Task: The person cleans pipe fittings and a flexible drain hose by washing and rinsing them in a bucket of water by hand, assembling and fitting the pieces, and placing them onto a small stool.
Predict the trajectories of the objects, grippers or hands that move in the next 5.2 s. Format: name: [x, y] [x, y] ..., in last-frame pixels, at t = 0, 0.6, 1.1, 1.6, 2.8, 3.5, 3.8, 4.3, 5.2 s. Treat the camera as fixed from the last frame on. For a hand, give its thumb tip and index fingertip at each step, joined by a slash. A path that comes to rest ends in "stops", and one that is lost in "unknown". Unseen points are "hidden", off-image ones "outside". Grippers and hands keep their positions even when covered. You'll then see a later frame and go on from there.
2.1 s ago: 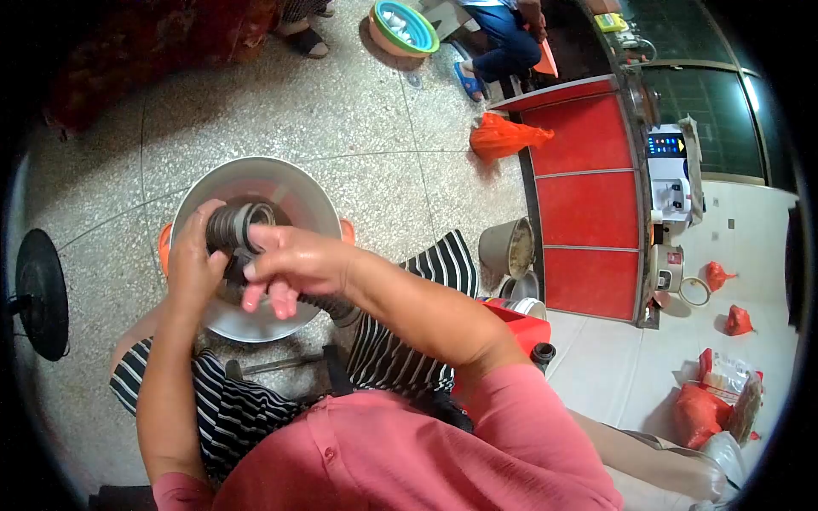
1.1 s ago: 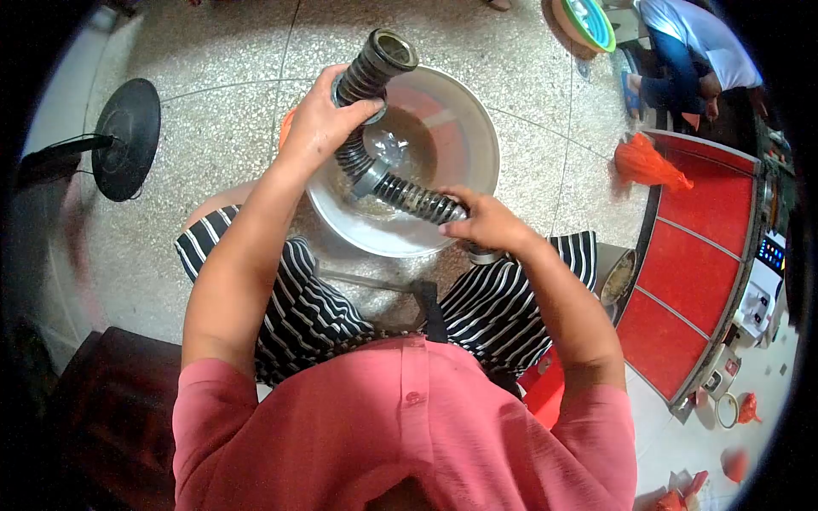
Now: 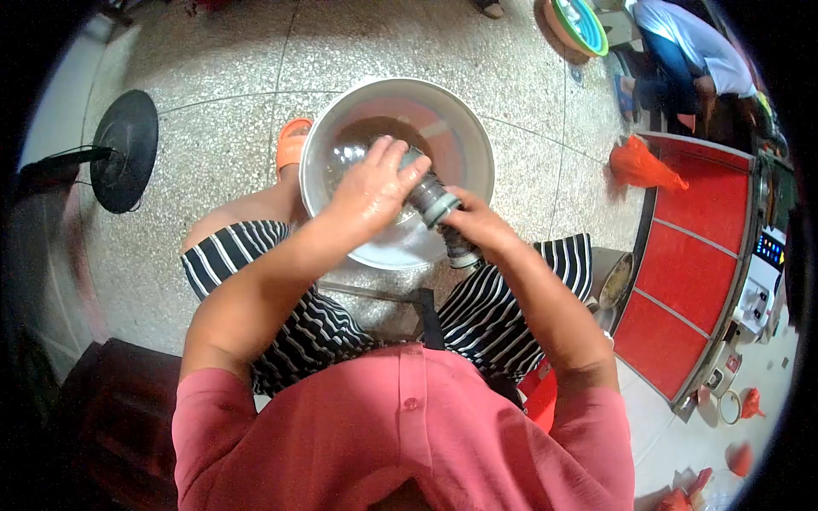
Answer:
grey corrugated drain hose: [429, 195] [365, 153] [393, 173] [390, 155] [394, 132] [409, 142] [414, 149] [404, 140] [472, 107]
left hand: [391, 194]/[426, 160] [372, 252]/[386, 213] [364, 209]/[376, 176] [365, 236]/[377, 206] [397, 157]/[389, 114] [394, 181]/[393, 130] [391, 191]/[395, 133] [382, 181]/[376, 127] [332, 121]/[321, 90]
right hand: [435, 210]/[432, 194] [387, 170]/[385, 162] [386, 192]/[386, 188] [392, 177]/[386, 180] [430, 204]/[420, 181] [444, 182]/[480, 134] [450, 176]/[481, 133] [446, 181]/[463, 152] [453, 184]/[469, 169]

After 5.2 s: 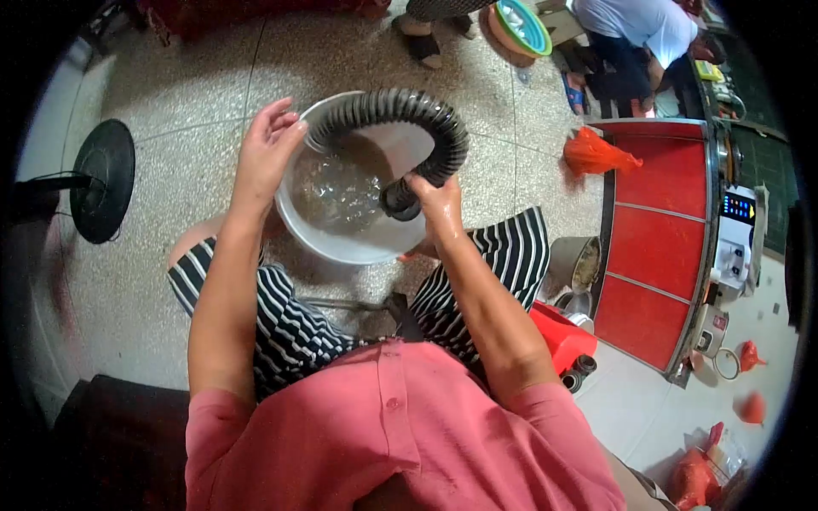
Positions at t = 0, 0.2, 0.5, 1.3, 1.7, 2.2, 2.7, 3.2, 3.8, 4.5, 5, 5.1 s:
grey corrugated drain hose: [422, 110] [438, 98] [484, 120] [507, 180] [491, 194] [469, 176] [451, 156] [454, 157] [456, 157] [440, 147] stops
left hand: [303, 125]/[292, 102] [300, 124]/[291, 103] [292, 148]/[287, 134] [331, 222]/[327, 195] [340, 243]/[341, 219] [362, 257]/[356, 218] [370, 239]/[365, 206] [374, 244]/[375, 207] [368, 232]/[365, 210] [364, 230]/[365, 199] stops
right hand: [411, 179]/[425, 165] [419, 175]/[432, 163] [424, 173]/[421, 176] [458, 184]/[434, 180] [439, 197]/[414, 193] [414, 199]/[398, 203] [402, 192]/[390, 199] [411, 188]/[399, 191] [415, 185]/[401, 188] [430, 180]/[408, 181] [415, 193]/[390, 192] [418, 192]/[397, 193]

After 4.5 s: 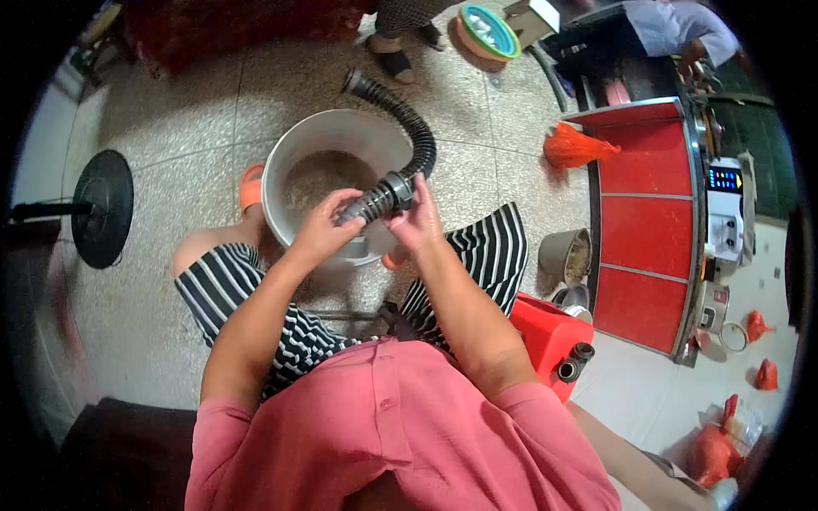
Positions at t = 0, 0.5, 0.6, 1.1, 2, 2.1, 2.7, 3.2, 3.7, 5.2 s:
grey corrugated drain hose: [422, 143] [429, 137] [431, 138] [473, 139] [505, 188] [499, 185] [475, 156] [486, 120] [455, 97] [627, 368]
left hand: [359, 224]/[359, 197] [356, 220]/[357, 191] [356, 221]/[356, 191] [354, 219]/[352, 169] [324, 205]/[322, 203] [320, 203]/[322, 201] [334, 219]/[332, 206] [380, 255]/[366, 211] [365, 239]/[354, 202] [308, 196]/[306, 182]
right hand: [416, 175]/[396, 180] [403, 187]/[381, 190] [406, 186]/[388, 190] [429, 166]/[432, 159] [461, 176]/[463, 174] [457, 177]/[460, 174] [439, 176]/[439, 180] [453, 160]/[452, 152] [418, 174]/[427, 157] [612, 366]/[607, 358]

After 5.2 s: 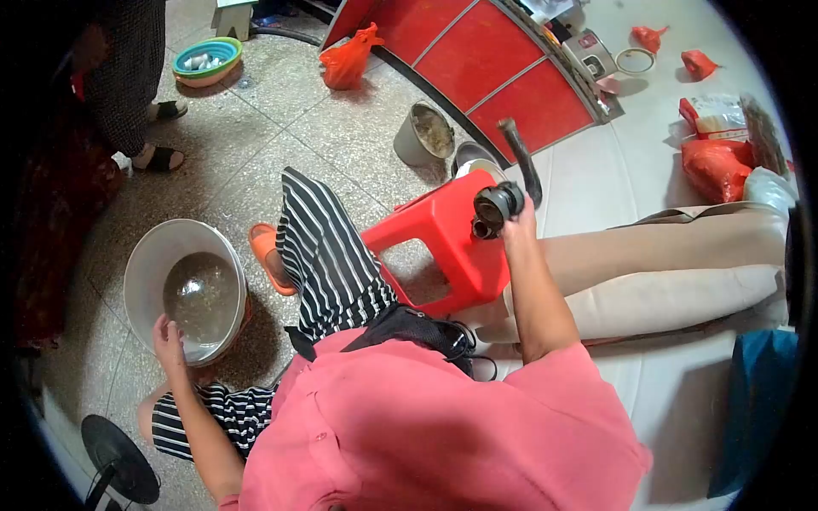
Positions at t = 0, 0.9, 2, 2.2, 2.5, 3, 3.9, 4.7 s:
grey corrugated drain hose: [530, 179] [521, 228] [511, 222] stops
grey U-shaped pipe fitting: [484, 227] [484, 227] [416, 141] [317, 139] [192, 215] [185, 235] [200, 257] [192, 258]
left hand: [172, 323]/[165, 314] [172, 320]/[168, 312] [173, 327]/[168, 318] [175, 324]/[169, 314] [199, 299]/[169, 270] [213, 287]/[174, 270] [207, 301]/[152, 267] [216, 267]/[163, 230]
right hand: [519, 189]/[509, 186] [514, 243]/[507, 251] [434, 149]/[419, 145] [358, 137]/[325, 144] [237, 191]/[211, 208] [208, 234]/[196, 232] [211, 266]/[205, 219] [212, 273]/[201, 241]

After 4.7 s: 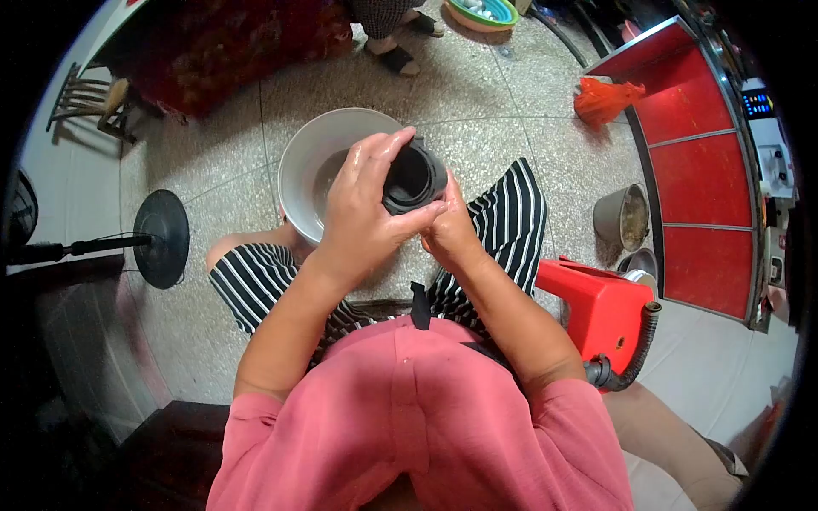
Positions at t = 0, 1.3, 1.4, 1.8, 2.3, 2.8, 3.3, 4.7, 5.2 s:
grey U-shaped pipe fitting: [412, 176] [395, 192] [395, 190] [385, 189] [365, 205] [360, 214] [354, 209] [518, 184] [636, 327]
left hand: [431, 204]/[410, 132] [390, 235]/[353, 183] [390, 232]/[354, 183] [380, 227]/[342, 178] [341, 199]/[318, 171] [328, 200]/[327, 176] [332, 212]/[330, 178] [376, 189]/[366, 154] [344, 210]/[336, 195]
right hand: [409, 198]/[416, 162] [408, 196]/[393, 185] [408, 196]/[389, 189] [397, 189]/[379, 182] [393, 193]/[389, 174] [392, 185]/[406, 157] [374, 232]/[421, 150] [557, 203]/[577, 168] [651, 328]/[647, 322]

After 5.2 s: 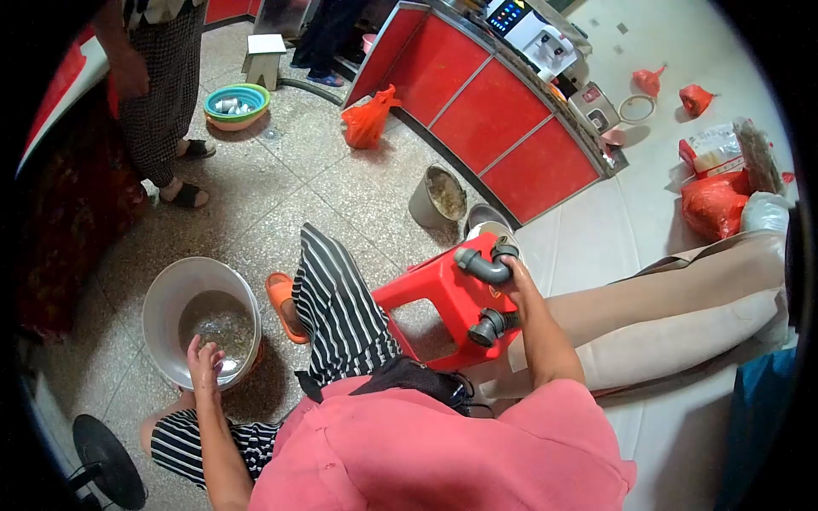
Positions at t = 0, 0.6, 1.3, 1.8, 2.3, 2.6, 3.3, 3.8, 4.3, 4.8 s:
grey U-shaped pipe fitting: [488, 268] [488, 276] [463, 283] hidden hidden hidden hidden hidden hidden hidden
left hand: [210, 346]/[199, 338] [208, 348]/[196, 339] [210, 345]/[202, 336] [183, 327]/[180, 317] [175, 327]/[173, 319] [177, 323]/[174, 317] [183, 300]/[177, 279] [206, 315]/[201, 301] stops
right hand: [503, 258]/[497, 257] [499, 274]/[500, 277] [443, 209]/[441, 200] [222, 244]/[223, 245] [206, 261]/[206, 265] [199, 235]/[199, 240] [157, 232]/[154, 237] [156, 236]/[154, 241] stops

